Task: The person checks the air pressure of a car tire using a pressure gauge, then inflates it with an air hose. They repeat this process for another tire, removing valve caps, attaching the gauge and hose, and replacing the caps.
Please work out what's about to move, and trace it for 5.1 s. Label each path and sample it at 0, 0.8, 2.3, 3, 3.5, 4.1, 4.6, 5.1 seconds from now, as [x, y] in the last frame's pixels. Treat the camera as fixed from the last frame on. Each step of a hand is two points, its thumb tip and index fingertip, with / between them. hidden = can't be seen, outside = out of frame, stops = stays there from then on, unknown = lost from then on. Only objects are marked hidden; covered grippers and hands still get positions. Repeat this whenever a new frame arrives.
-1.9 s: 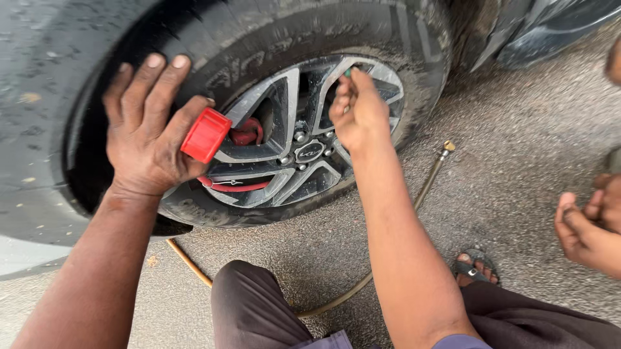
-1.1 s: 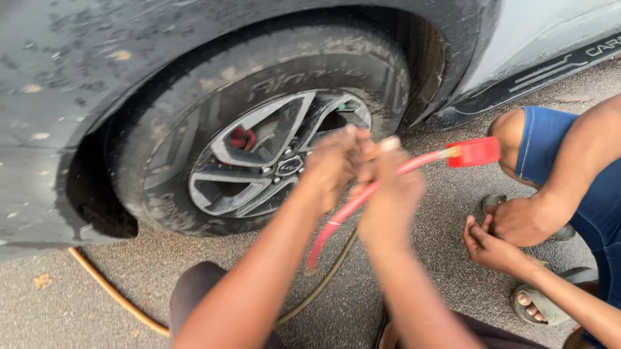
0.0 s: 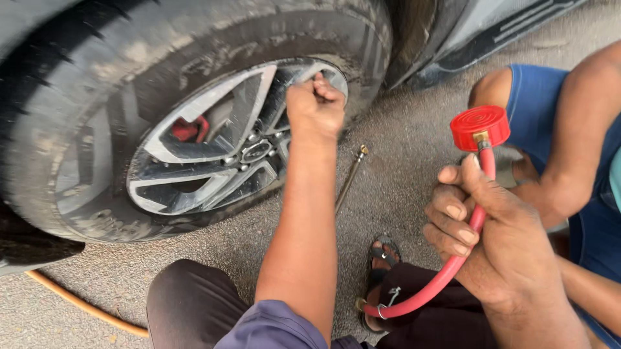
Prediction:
red pressure gauge with hose: [480, 128] [515, 125] [503, 135] [497, 137] [502, 141] [513, 144] [522, 143] [525, 148]
left hand: [317, 79]/[318, 75] [302, 74]/[319, 68] [292, 83]/[309, 77] [292, 82]/[311, 78] [292, 81]/[309, 77] [289, 84]/[312, 80] [294, 83]/[314, 78] [304, 84]/[320, 80]
right hand: [480, 163]/[447, 180] [492, 169]/[456, 187] [475, 161]/[444, 178] [472, 166]/[441, 184] [475, 170]/[444, 188] [485, 166]/[455, 184] [491, 167]/[460, 185] [491, 170]/[462, 187]

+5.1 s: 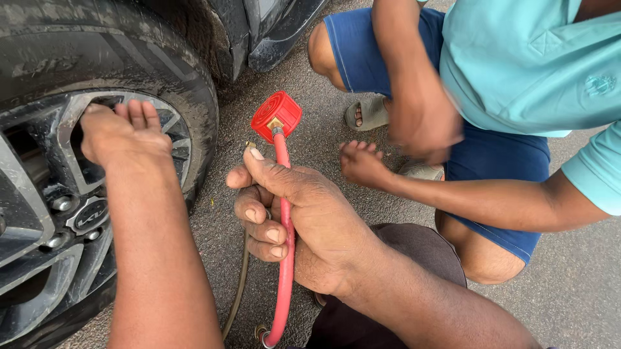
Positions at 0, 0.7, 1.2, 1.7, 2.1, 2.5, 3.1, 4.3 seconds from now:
red pressure gauge with hose: [277, 116] [265, 120] [259, 124] [262, 116] [266, 123] [262, 116] [264, 120] [263, 123]
left hand: [92, 119]/[112, 106] [84, 121]/[98, 109] [92, 115]/[105, 104] [83, 111]/[100, 99] [79, 126]/[103, 108] [87, 115]/[104, 102] [91, 119]/[102, 104] [90, 114]/[95, 105]

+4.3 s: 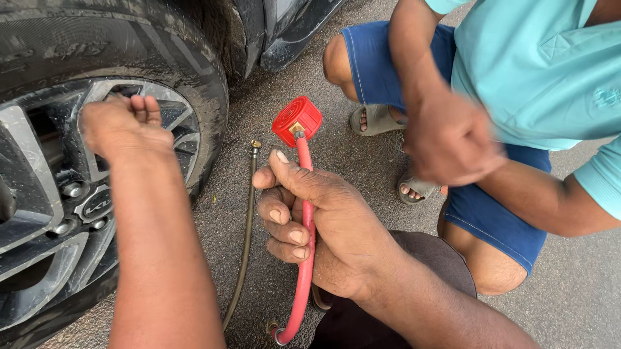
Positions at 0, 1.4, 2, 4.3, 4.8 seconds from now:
red pressure gauge with hose: [297, 120] [274, 132] [272, 133] [271, 140] [276, 141]
left hand: [112, 103]/[118, 95] [123, 94]/[132, 97] [117, 88]/[116, 90] unknown

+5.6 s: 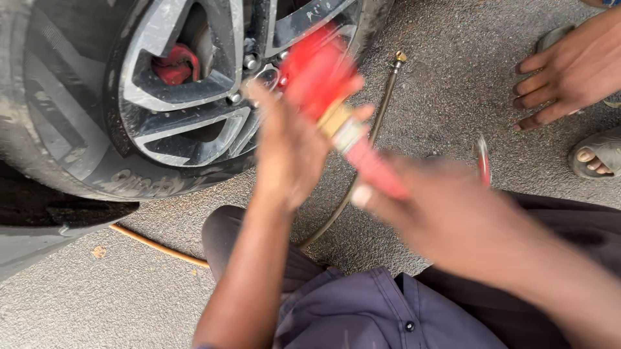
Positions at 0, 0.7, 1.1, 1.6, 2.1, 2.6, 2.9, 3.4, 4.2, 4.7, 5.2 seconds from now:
red pressure gauge with hose: [318, 70] [149, 246] [118, 274] [182, 265] [179, 254] [209, 217] [209, 209] [215, 200] [196, 206] [196, 202] [197, 215]
left hand: [252, 87]/[320, 65] [125, 227]/[156, 210] [78, 266]/[111, 232] [141, 267]/[168, 225] [105, 272]/[155, 220] [130, 236]/[180, 190] [131, 232]/[187, 192] [139, 206]/[205, 182] [143, 187]/[206, 166] [152, 181]/[207, 157] [153, 188]/[207, 163]
right hand: [359, 202]/[375, 192] [354, 157]/[367, 154] [282, 131]/[280, 129] [283, 114]/[283, 106] [297, 35]/[288, 35] outside outside outside outside outside outside/[293, 7]

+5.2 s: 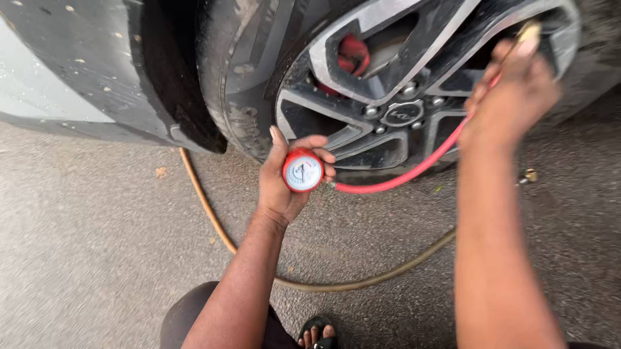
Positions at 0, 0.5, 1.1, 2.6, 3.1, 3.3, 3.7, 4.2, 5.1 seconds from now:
red pressure gauge with hose: [303, 172] [397, 302] stops
air hose with brass chuck: [398, 269] [398, 269] [438, 256] [445, 198] [457, 226] [476, 197] [441, 132] [437, 120] [457, 120]
left hand: [273, 131]/[326, 142] [394, 282]/[395, 284] [413, 272]/[413, 264] [402, 204]/[402, 233] [422, 219]/[442, 250] [446, 198]/[453, 231] [424, 142]/[404, 149] [426, 130]/[404, 138] [443, 133]/[433, 145]
right hand: [523, 53]/[499, 61] [507, 241]/[520, 240] [491, 201]/[482, 217] [599, 91]/[538, 86] [543, 86]/[524, 90] [554, 68]/[534, 69] [563, 41]/[547, 48] [561, 31]/[541, 30] [554, 26]/[514, 56]

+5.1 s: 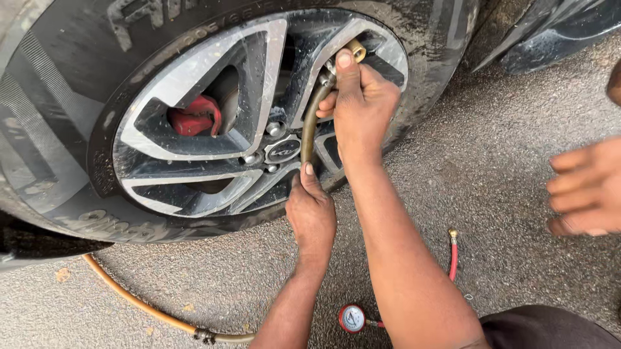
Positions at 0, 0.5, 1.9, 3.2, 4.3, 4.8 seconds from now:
air hose with brass chuck: [308, 155] [322, 193] [314, 318] [314, 318] [314, 318] [325, 288]
left hand: [306, 167]/[309, 175] [311, 214]/[308, 230] [305, 306]/[296, 301] [269, 256]/[265, 250] [263, 260]/[256, 249] [302, 290]/[296, 280]
right hand: [344, 53]/[327, 85] [353, 107]/[348, 126] [369, 215]/[370, 221] [357, 56]/[362, 74] [377, 226]/[385, 238] [373, 214]/[374, 228]

